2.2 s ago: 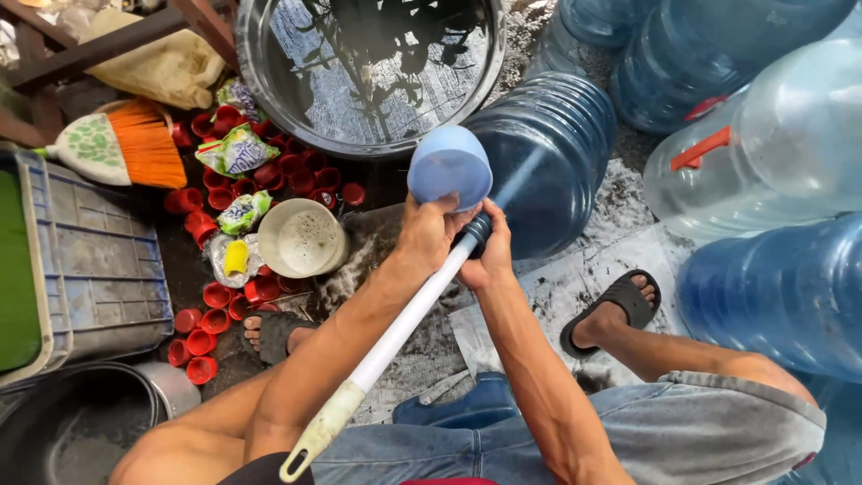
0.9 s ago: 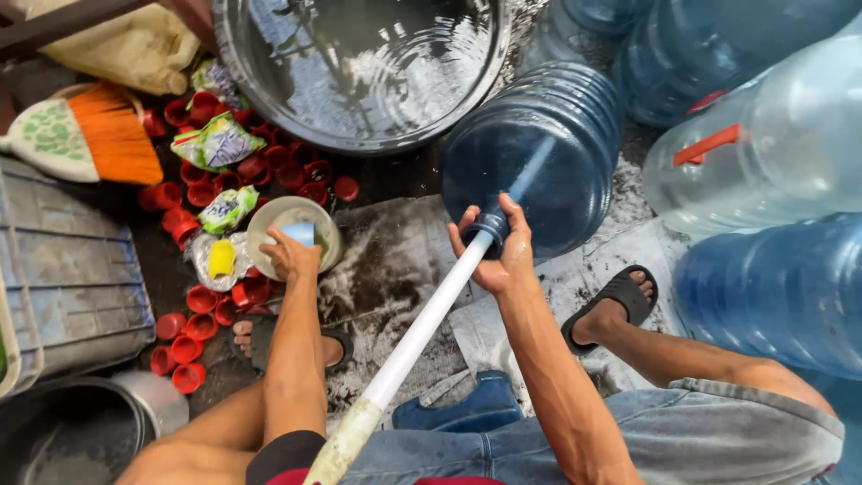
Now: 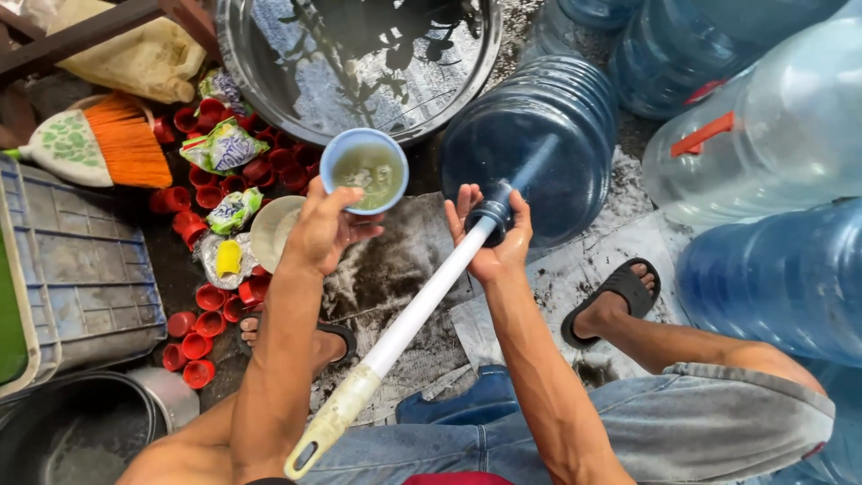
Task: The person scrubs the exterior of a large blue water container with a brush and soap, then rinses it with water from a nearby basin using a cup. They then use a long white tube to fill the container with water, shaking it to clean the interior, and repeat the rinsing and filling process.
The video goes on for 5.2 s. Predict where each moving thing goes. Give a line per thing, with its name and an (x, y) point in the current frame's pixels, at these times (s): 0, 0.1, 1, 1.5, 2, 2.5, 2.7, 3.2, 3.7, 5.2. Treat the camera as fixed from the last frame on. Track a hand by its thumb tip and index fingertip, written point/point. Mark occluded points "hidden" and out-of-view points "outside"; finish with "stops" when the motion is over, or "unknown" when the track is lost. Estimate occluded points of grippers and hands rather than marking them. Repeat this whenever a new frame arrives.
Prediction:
small light blue plastic cup: (364, 171) (396, 171) (475, 171) (469, 165) (470, 162) (501, 185) (449, 162) (383, 258) (400, 244) (400, 244)
large dark blue ribbed water jug: (531, 151) (533, 151) (558, 148) (556, 147) (555, 146) (561, 146) (554, 149) (536, 154) (520, 173) (545, 163)
long white-handled brush: (424, 302) (427, 298) (427, 295) (424, 295) (424, 296) (426, 308) (424, 300) (433, 320) (417, 370) (467, 308)
left hand: (357, 192)/(346, 174) (391, 189)/(378, 169) (482, 190)/(434, 143) (479, 191)/(423, 133) (486, 194)/(421, 124) (508, 228)/(466, 146) (458, 196)/(407, 141) (385, 259)/(381, 260) (429, 283)/(434, 302) (471, 321)/(457, 341)
right hand: (512, 192)/(479, 193) (514, 192)/(481, 194) (527, 185)/(489, 186) (522, 187)/(486, 192) (524, 189)/(486, 195) (525, 185)/(486, 196) (521, 190)/(486, 201) (504, 202)/(484, 201) (460, 278)/(459, 271) (480, 260)/(471, 266)

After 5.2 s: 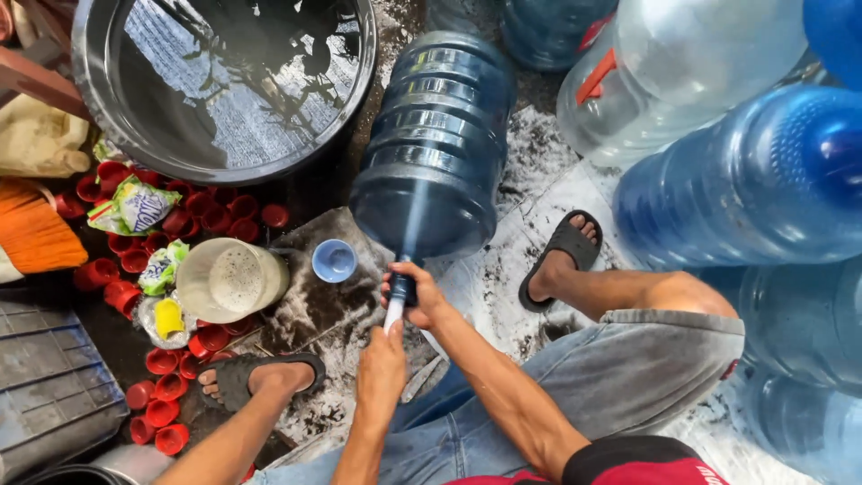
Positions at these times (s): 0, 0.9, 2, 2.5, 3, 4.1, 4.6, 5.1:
long white-handled brush: (396, 310) (411, 330) (410, 337) (413, 336) (408, 330) stops
left hand: (402, 321)/(395, 343) (398, 345)/(405, 383) (406, 328)/(409, 358) (405, 343)/(411, 381) (402, 334)/(411, 373) (393, 358)/(397, 399) (401, 333)/(405, 366) (401, 331)/(407, 367)
right hand: (397, 259)/(391, 267) (401, 260)/(401, 262) stops

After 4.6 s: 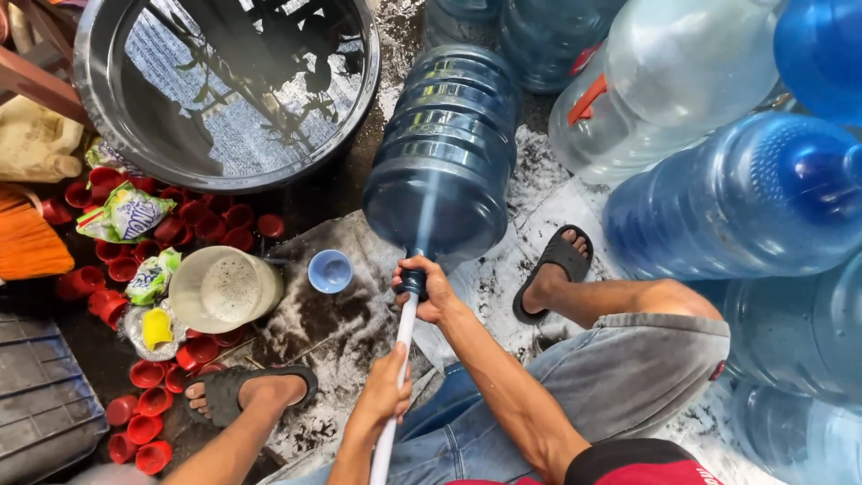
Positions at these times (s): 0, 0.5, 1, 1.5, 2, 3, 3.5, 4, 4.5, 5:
long white-handled brush: (403, 339) (405, 343) (408, 347) (405, 353) (407, 353) (411, 366) (408, 362) (417, 274) (413, 358) (412, 356)
left hand: (403, 346)/(406, 379) (402, 344)/(408, 381) (403, 351)/(407, 391) (401, 352)/(406, 393) (407, 352)/(407, 385) (411, 345)/(417, 387) (416, 342)/(422, 375) (413, 314)/(396, 310) (414, 330)/(421, 367) (416, 354)/(421, 388)
right hand: (400, 266)/(401, 269) (402, 268)/(406, 270) (404, 270)/(406, 272) (403, 268)/(404, 271) (406, 270)/(404, 271) (414, 273)/(406, 269) (412, 277)/(406, 275) (402, 281)/(401, 279) (411, 278)/(408, 276) (413, 282)/(410, 280)

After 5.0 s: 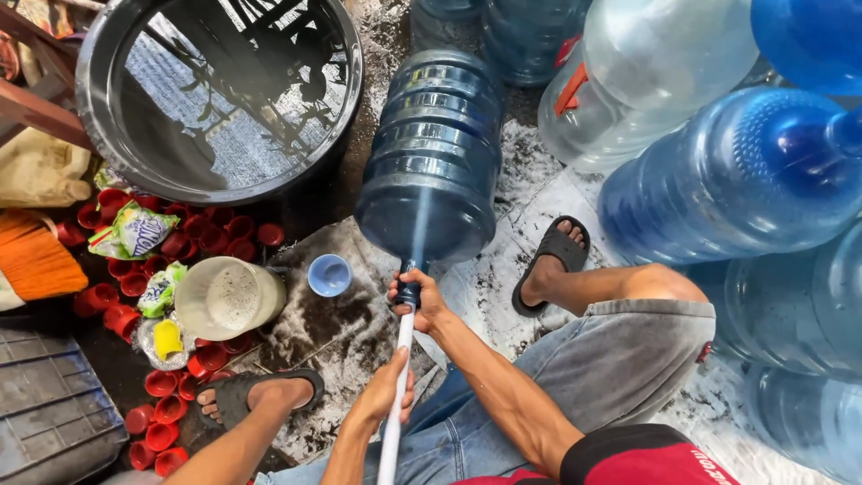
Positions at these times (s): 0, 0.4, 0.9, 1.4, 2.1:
long white-handled brush: (401, 353) (403, 338) (397, 353) (400, 333) (404, 347)
left hand: (406, 350)/(411, 383) (411, 330)/(411, 348) (397, 353)/(398, 393) (411, 327)/(401, 335) (406, 314)/(416, 347)

